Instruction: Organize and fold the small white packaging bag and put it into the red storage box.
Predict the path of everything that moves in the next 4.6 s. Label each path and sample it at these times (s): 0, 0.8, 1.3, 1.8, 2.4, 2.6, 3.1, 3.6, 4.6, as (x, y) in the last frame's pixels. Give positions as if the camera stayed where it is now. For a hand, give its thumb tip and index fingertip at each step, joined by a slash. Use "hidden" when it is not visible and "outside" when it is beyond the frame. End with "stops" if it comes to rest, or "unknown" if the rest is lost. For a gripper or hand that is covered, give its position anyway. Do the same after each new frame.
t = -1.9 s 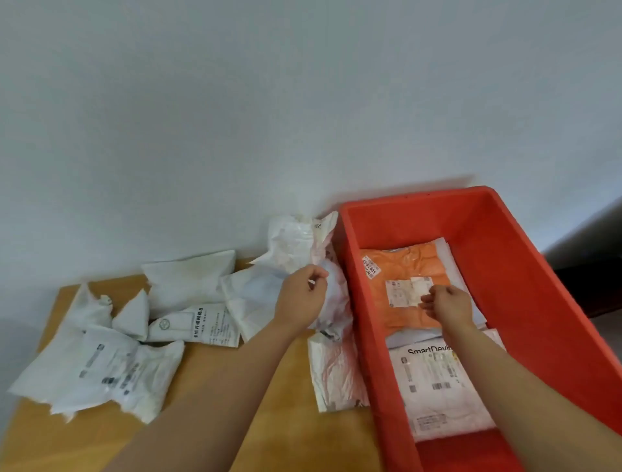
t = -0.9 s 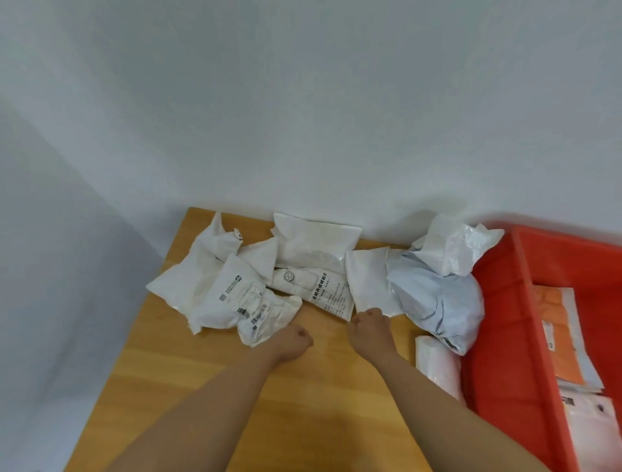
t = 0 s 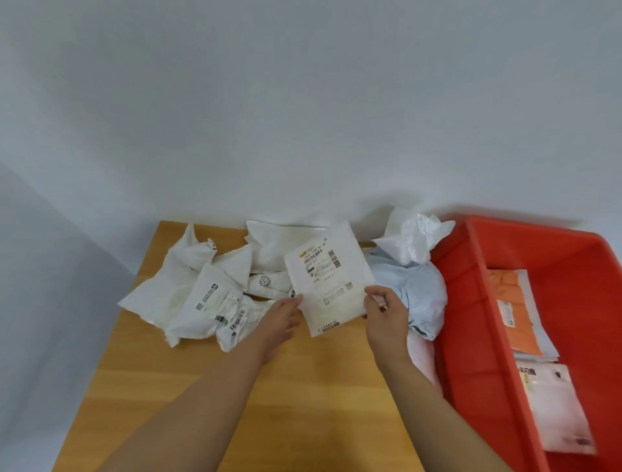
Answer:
small flat white packaging bag: (330, 278) (326, 377) (328, 375) (325, 364) (321, 363) (321, 363) (325, 365) (324, 368) (324, 370)
left hand: (302, 297)/(303, 302) (300, 384)/(288, 344) (329, 413)/(311, 339) (319, 382)/(313, 331) (325, 368)/(313, 332) (324, 368)/(313, 331) (305, 377)/(287, 368) (322, 395)/(316, 347) (317, 361)/(308, 342)
right hand: (371, 299)/(367, 290) (357, 393)/(362, 401) (331, 411)/(333, 339) (319, 395)/(326, 330) (314, 390)/(324, 336) (314, 389)/(325, 336) (344, 370)/(348, 344) (321, 405)/(328, 348) (340, 364)/(338, 336)

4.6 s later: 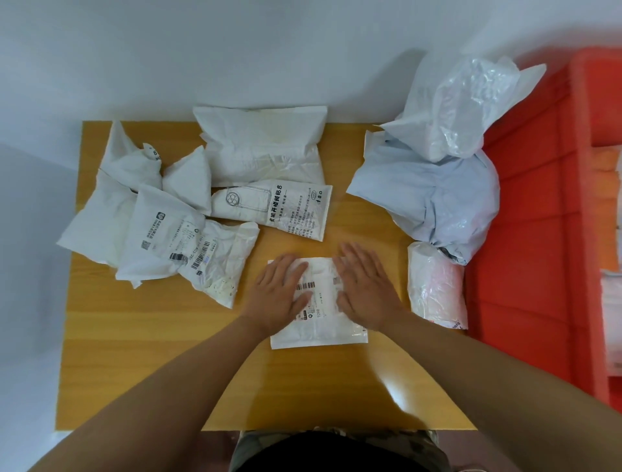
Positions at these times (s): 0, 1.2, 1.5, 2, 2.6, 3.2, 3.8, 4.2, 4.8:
small flat white packaging bag: (318, 303) (316, 269) (315, 307) (318, 302) stops
left hand: (310, 291)/(301, 266) (265, 280)/(265, 279) (283, 353)/(284, 327) (313, 322)/(301, 285) (326, 307)/(308, 265) (323, 305)/(305, 264) (320, 304)/(312, 267) (319, 303)/(313, 267) (276, 291)/(257, 273)
right hand: (339, 291)/(338, 257) (358, 272)/(358, 259) (349, 338)/(335, 296) (335, 335)/(339, 287) (313, 321)/(317, 262) (315, 316)/(318, 262) (315, 315)/(331, 269) (316, 315)/(330, 269) (364, 294)/(379, 277)

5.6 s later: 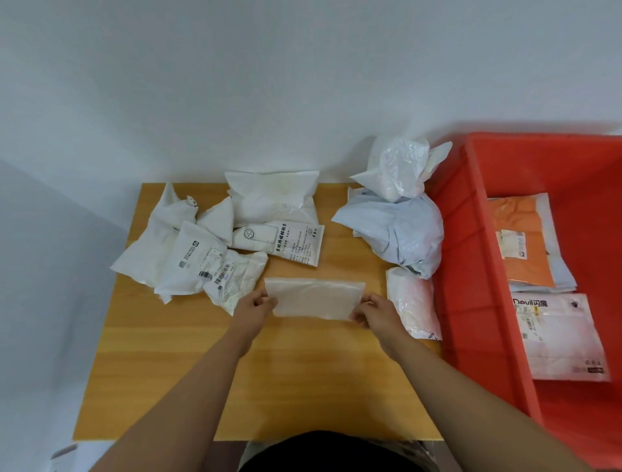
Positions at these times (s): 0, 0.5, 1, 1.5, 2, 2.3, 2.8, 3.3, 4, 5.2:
small flat white packaging bag: (315, 298) (317, 328) (318, 328) (317, 328) (318, 327) (317, 328) (317, 327) (316, 327) (316, 324) (319, 284)
left hand: (273, 301)/(278, 302) (281, 348)/(284, 321) (319, 346)/(311, 293) (318, 346)/(306, 294) (315, 356)/(305, 294) (315, 351)/(291, 300) (310, 377)/(289, 348) (300, 373)/(296, 360) (307, 358)/(315, 351) (280, 277)/(282, 278)
right hand: (360, 309)/(354, 309) (351, 343)/(352, 322) (315, 360)/(322, 299) (309, 359)/(315, 297) (320, 350)/(338, 295) (322, 352)/(347, 297) (322, 352)/(346, 299) (331, 387)/(341, 346) (330, 365)/(325, 354) (352, 296)/(347, 288)

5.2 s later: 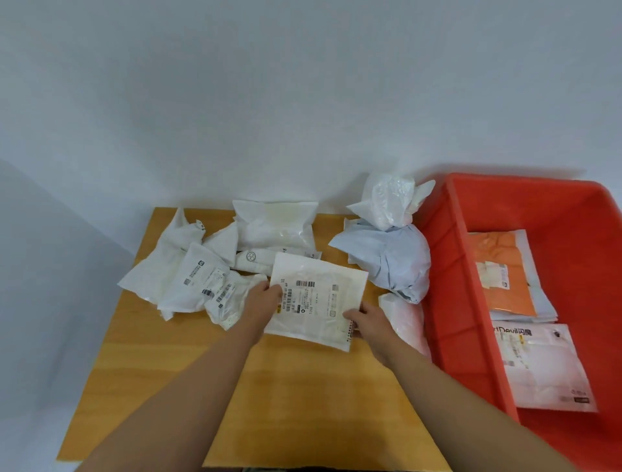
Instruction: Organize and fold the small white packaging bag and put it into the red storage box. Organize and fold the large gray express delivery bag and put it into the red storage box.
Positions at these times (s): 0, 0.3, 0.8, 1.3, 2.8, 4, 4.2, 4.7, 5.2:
small flat white packaging bag: (316, 301) (351, 227) (478, 112) (551, 174) (486, 259) (487, 249) stops
left hand: (279, 293)/(281, 294) (309, 210)/(315, 203) (457, 94)/(458, 86) (550, 142)/(555, 139) (476, 212)/(479, 208) (482, 216)/(484, 213) (484, 220)/(488, 216) (365, 247)/(364, 243) (282, 281)/(286, 278)
right hand: (346, 314)/(342, 306) (386, 240)/(382, 228) (486, 168)/(473, 155) (591, 193)/(570, 180) (497, 275)/(493, 270) (468, 278)/(467, 285) (501, 251)/(493, 257) (403, 202)/(397, 203) (359, 261)/(372, 236)

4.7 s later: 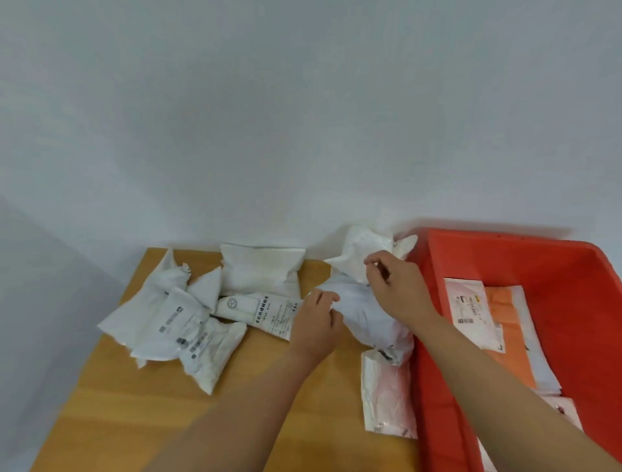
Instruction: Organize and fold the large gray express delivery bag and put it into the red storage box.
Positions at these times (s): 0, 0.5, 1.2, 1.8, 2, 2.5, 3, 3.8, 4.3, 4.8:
large gray express delivery bag: (370, 313) (367, 309) (296, 331) (294, 319) (305, 307) (287, 341) (273, 460) (270, 440) (266, 426) (270, 406)
left hand: (334, 309)/(337, 302) (250, 339)/(256, 336) (243, 295)/(253, 306) (269, 320)/(256, 285) (270, 312)/(260, 274) (260, 323)/(257, 304) (218, 434)/(220, 420) (212, 385)/(219, 382) (195, 386)/(217, 369) (205, 383)/(222, 366)
right hand: (371, 266)/(365, 266) (336, 318)/(351, 292) (335, 312)/(337, 297) (325, 328)/(328, 316) (342, 312)/(377, 295) (292, 317)/(312, 324) (339, 444)/(331, 458) (309, 419)/(308, 418) (330, 400)/(325, 393) (305, 414)/(307, 383)

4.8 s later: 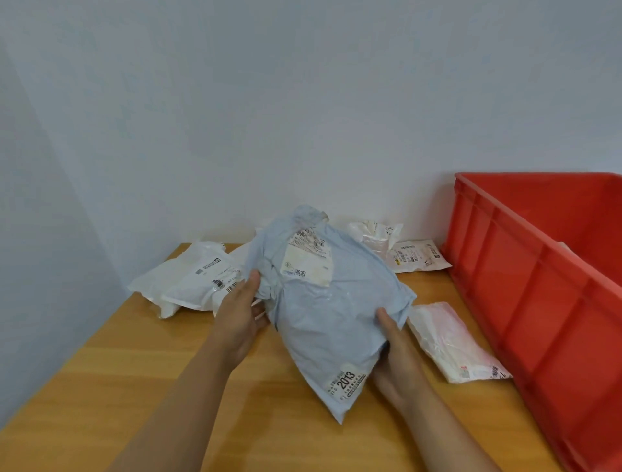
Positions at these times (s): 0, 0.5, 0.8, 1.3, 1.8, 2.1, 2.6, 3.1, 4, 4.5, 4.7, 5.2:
large gray express delivery bag: (328, 305) (331, 317) (333, 316) (325, 337) (328, 340) (304, 343) (296, 345) (305, 274) (335, 389) (338, 391) (347, 397) (342, 399)
left hand: (257, 272)/(273, 270) (251, 288)/(244, 319) (267, 288)/(269, 276) (272, 288)/(275, 275) (248, 304)/(245, 275) (237, 286)/(250, 262) (247, 273)/(222, 283) (271, 259)/(268, 243) (345, 384)/(331, 351) (325, 392)/(309, 328) (315, 365)/(314, 316) (320, 330)/(311, 308)
right hand: (371, 305)/(364, 297) (371, 322)/(379, 303) (368, 329)/(378, 301) (377, 322)/(363, 312) (442, 305)/(383, 297) (388, 318)/(364, 312) (384, 323)/(374, 311) (396, 308)/(383, 303) (372, 330)/(366, 298) (354, 410)/(359, 351) (350, 357)/(359, 313) (323, 327)/(324, 305)

